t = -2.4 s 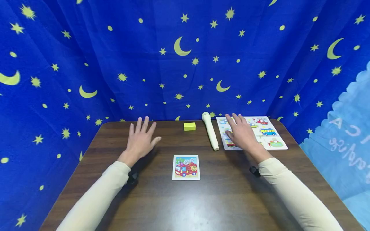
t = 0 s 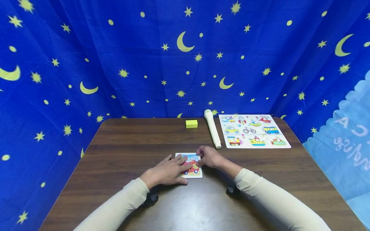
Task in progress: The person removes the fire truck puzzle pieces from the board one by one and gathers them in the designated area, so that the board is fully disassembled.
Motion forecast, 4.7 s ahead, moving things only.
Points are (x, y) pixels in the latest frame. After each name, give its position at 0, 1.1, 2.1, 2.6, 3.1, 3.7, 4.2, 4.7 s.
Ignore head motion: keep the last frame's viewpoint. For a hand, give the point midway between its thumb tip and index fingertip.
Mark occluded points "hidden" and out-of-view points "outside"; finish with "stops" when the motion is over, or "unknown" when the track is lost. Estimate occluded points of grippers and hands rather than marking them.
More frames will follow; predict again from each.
light blue sky corner puzzle piece: (195, 158) (195, 158) (195, 157) (195, 156) (205, 157) (234, 153) stops
right hand: (196, 161) (195, 162) (194, 159) (194, 159) (205, 160) (233, 155) stops

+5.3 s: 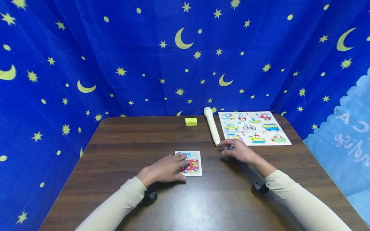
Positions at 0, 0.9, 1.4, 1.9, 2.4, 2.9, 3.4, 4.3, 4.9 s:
red puzzle piece with yellow hose reel: (195, 164) (195, 164) (195, 163) (203, 158) (234, 158) stops
right hand: (219, 150) (196, 165) (195, 164) (204, 160) (235, 160) (237, 161) (230, 156) (196, 170) (196, 171)

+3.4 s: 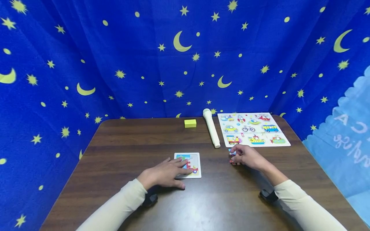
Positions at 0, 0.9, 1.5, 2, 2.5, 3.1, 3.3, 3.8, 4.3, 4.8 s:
corner puzzle piece with rear wheel: (195, 172) (195, 172) (195, 172) (195, 172) (195, 171) (195, 171) (195, 171) (206, 169) (238, 169) (238, 171)
left hand: (188, 180) (187, 178) (184, 166) unknown
right hand: (230, 158) (196, 172) (195, 172) (195, 172) (195, 173) (195, 173) (195, 173) (208, 170) (239, 172) (239, 172)

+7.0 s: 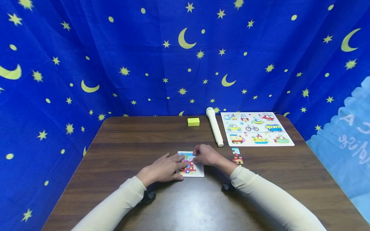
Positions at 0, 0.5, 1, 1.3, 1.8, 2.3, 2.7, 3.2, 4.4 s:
blue and green edge puzzle piece: (190, 156) (190, 156) (190, 154) (200, 153) (225, 150) (224, 152) (224, 151) hidden (223, 151)
right hand: (193, 160) (192, 159) (191, 157) (201, 155) (226, 152) (225, 153) (227, 150) (208, 155) (191, 165)

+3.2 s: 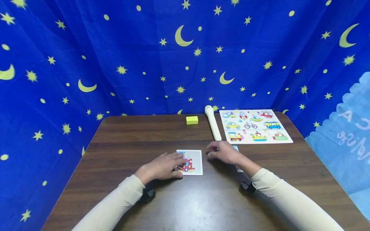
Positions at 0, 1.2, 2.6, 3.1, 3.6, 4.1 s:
red and blue center puzzle piece: (190, 162) (190, 162) (189, 160) (209, 156) (223, 158) (223, 159)
right hand: (207, 153) (189, 164) (189, 161) (211, 158) (225, 160) (222, 158)

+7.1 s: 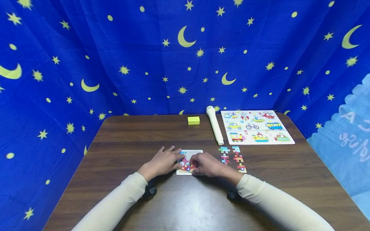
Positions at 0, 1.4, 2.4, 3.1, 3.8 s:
red and yellow edge puzzle piece: (190, 169) (226, 169) hidden hidden hidden
right hand: (190, 171) (225, 166) (188, 158) (186, 160) (185, 160)

